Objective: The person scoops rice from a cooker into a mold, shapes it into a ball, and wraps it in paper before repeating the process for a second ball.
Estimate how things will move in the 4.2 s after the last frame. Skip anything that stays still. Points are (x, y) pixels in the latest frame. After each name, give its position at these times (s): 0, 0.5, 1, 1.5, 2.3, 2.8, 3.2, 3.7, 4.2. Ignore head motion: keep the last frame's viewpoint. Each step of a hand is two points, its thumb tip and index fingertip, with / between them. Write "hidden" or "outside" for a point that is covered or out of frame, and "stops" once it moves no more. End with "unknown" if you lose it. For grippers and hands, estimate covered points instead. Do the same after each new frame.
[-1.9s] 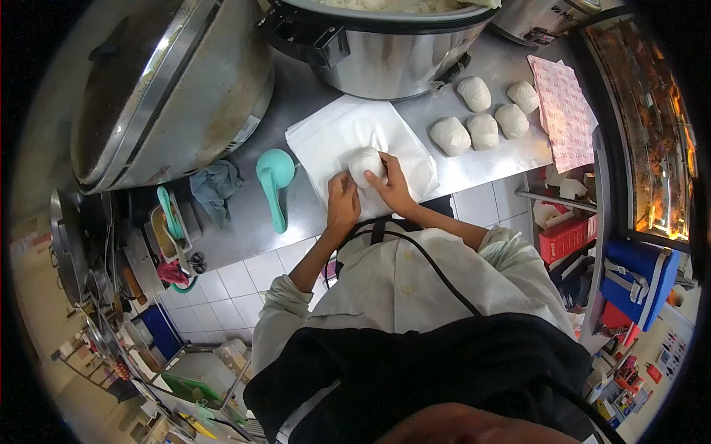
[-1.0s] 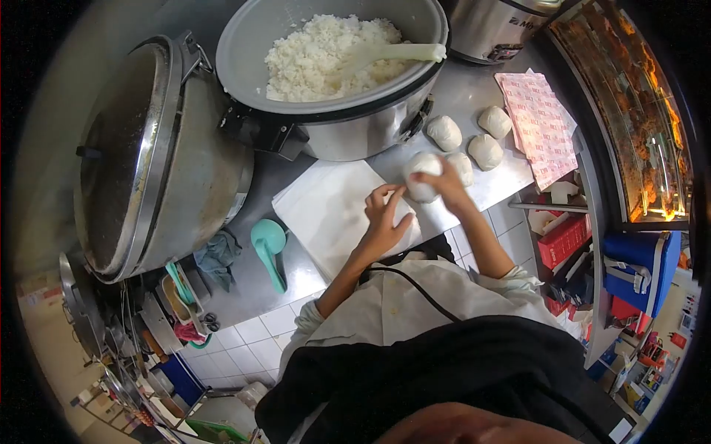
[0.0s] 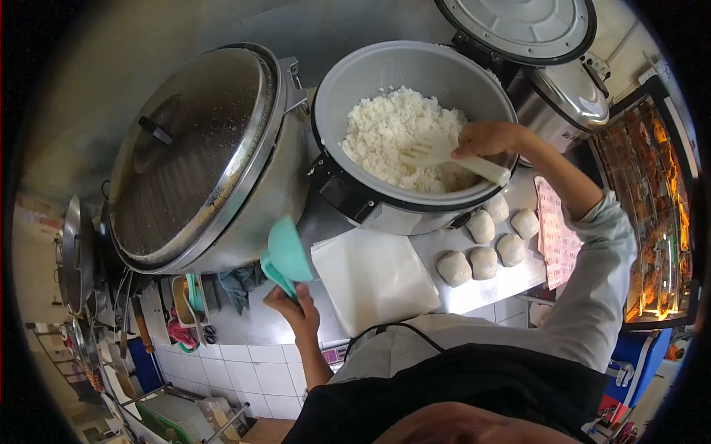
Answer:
teal plastic rice mold scoop: (286, 255) (387, 104) (393, 136) (401, 97) (403, 92) (413, 85) (411, 90) (390, 75) (403, 79)
white slotted rice paddle: (447, 153) (442, 93) (442, 114) (429, 96) (440, 86) (444, 58) (441, 63) (452, 80) (471, 69)
left hand: (300, 286)/(286, 287) (369, 108)/(362, 93) (379, 147)/(383, 154) (402, 110)/(401, 119) (414, 106)/(410, 118) (412, 113)/(404, 125) (413, 131)/(404, 132) (405, 109)/(397, 112) (400, 130)/(394, 134)
right hand: (455, 145)/(473, 151) (463, 90)/(463, 88) (457, 109)/(459, 102) (455, 127)/(458, 121) (469, 123)/(470, 130) (468, 77)/(466, 91) (466, 97)/(476, 104) (465, 124)/(478, 136) (477, 94)/(485, 107)

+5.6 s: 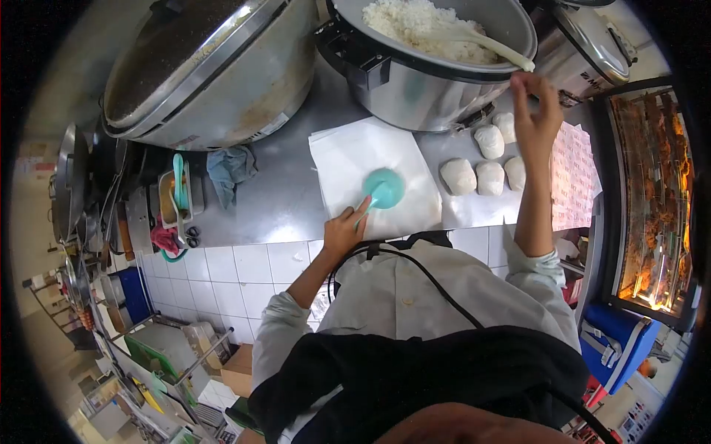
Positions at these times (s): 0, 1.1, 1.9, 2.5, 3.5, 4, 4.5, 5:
teal plastic rice mold scoop: (381, 191) (273, 177) stops
left hand: (362, 216)/(365, 196) (365, 228)/(354, 194) (346, 193)/(344, 192) (381, 226)/(394, 212) (381, 226)/(390, 214) (372, 221)/(367, 207) (364, 203)/(357, 191) (364, 207)/(364, 199)
right hand: (516, 81)/(519, 79) (407, 199)/(413, 194) (422, 209)/(429, 216) (398, 168)/(393, 152) (394, 201)/(377, 190) (394, 225)/(386, 205) (403, 205)/(418, 180) (404, 208)/(404, 197)

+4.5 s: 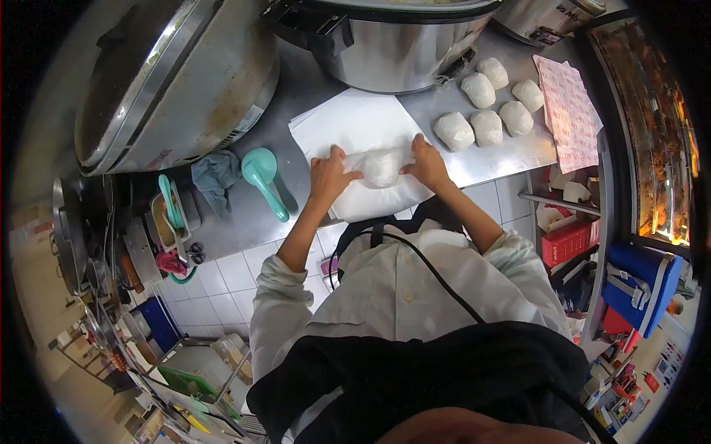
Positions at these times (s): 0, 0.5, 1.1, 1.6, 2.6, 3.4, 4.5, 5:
teal plastic rice mold scoop: (260, 173) (260, 173) (260, 173) (260, 173) (282, 77) outside outside (347, 9)
paper-wrapped rice ball: (380, 168) (379, 169) (365, 160) (457, 151) (504, 146) stops
left hand: (360, 178)/(350, 168) (361, 183)/(358, 174) (359, 185)/(352, 163) (426, 170)/(420, 138) (282, 107)/(270, 113) (255, 5)/(252, 7) outside outside
right hand: (401, 172)/(411, 144) (403, 175)/(400, 163) (360, 176)/(377, 146) (453, 154)/(465, 142) outside outside outside outside

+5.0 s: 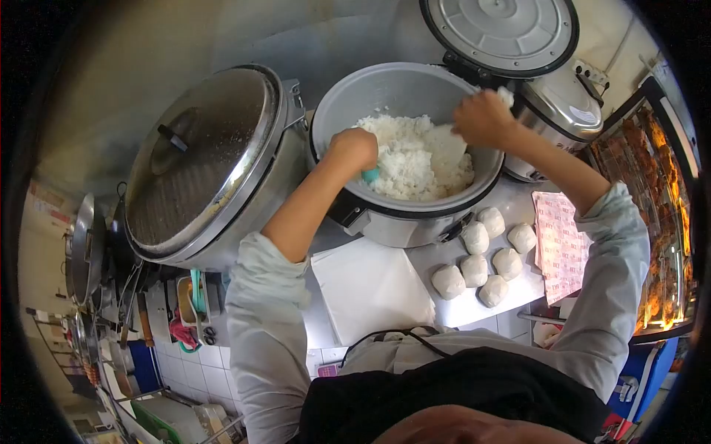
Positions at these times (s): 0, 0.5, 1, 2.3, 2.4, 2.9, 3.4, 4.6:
teal plastic rice mold scoop: (371, 174) (387, 159) (417, 118) (385, 120) (384, 119) (387, 109) (378, 110) (393, 120)
white slotted rice paddle: (451, 139) (432, 133) (471, 74) (409, 97) (408, 92) (415, 73) (408, 123) (412, 75)
left hand: (355, 161)/(356, 159) (381, 153)/(357, 168) (395, 128)/(391, 141) (380, 150)/(380, 161) (378, 150)/(378, 160) (385, 144)/(386, 152) (375, 138)/(377, 146) (378, 159)/(383, 158)
right hand: (461, 133)/(470, 124) (451, 142)/(458, 131) (493, 109)/(502, 106) (441, 133)/(456, 139) (439, 122)/(454, 129) (455, 110)/(467, 118) (450, 161)/(460, 161) (444, 96)/(458, 100)

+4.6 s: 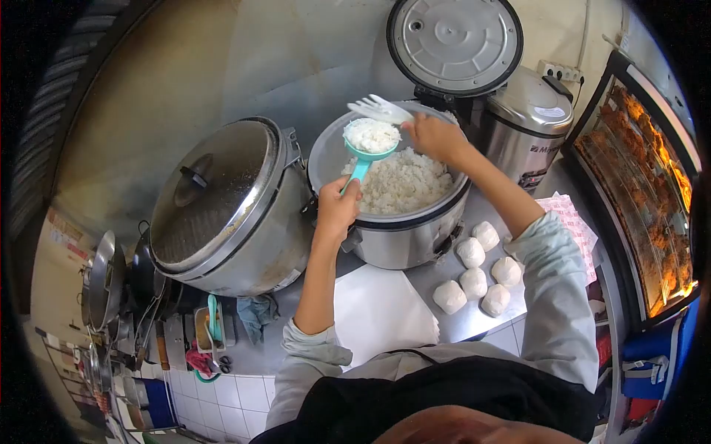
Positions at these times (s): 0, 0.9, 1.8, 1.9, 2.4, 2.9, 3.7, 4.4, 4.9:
teal plastic rice mold scoop: (368, 150) (326, 311) (384, 328) (384, 328) (325, 319) (317, 324) stops
white slotted rice paddle: (388, 112) (419, 188) (433, 185) stops
left hand: (356, 181)/(362, 181) (317, 343)/(319, 341) (374, 353)/(364, 351) (371, 352)/(361, 353) (320, 343)/(316, 341) (360, 354)/(356, 351) (382, 362)/(386, 350) (381, 351)/(388, 337) (377, 342)/(370, 333)
right hand: (406, 123)/(422, 125) (438, 213)/(435, 198) (417, 347)/(414, 340) (418, 352)/(410, 344) (416, 345)/(414, 342) (416, 327)/(416, 324) (411, 318)/(414, 316) (381, 322)/(375, 318) (389, 342)/(379, 332)

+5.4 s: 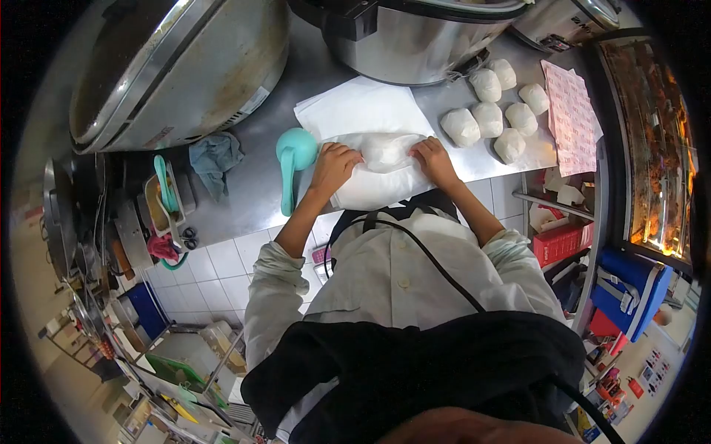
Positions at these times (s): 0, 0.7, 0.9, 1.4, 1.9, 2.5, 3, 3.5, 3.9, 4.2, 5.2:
teal plastic rice mold scoop: (294, 155) (294, 155) (294, 155) (294, 155) (294, 155) (294, 155) (293, 154) (278, 88) (306, 20) (304, 46) (315, 50)
paper-wrapped rice ball: (383, 152) (380, 147) (380, 149) (375, 144) (395, 132) (538, 147) stops
left hand: (359, 163)/(357, 160) (361, 142)/(353, 132) (359, 155)/(359, 154) (363, 171)/(364, 154) (403, 157)/(391, 122) (421, 148)/(428, 119) (292, 180)/(267, 177) (276, 107)/(268, 98) (330, 27)/(321, 18) (337, 24)/(325, 17) (334, 42)/(329, 35)
right hand: (414, 156)/(414, 149) (403, 138)/(409, 115) (404, 152)/(404, 144) (371, 150)/(393, 136) (400, 152)/(407, 116) (542, 134)/(553, 151) (550, 98)/(566, 109) outside outside outside outside

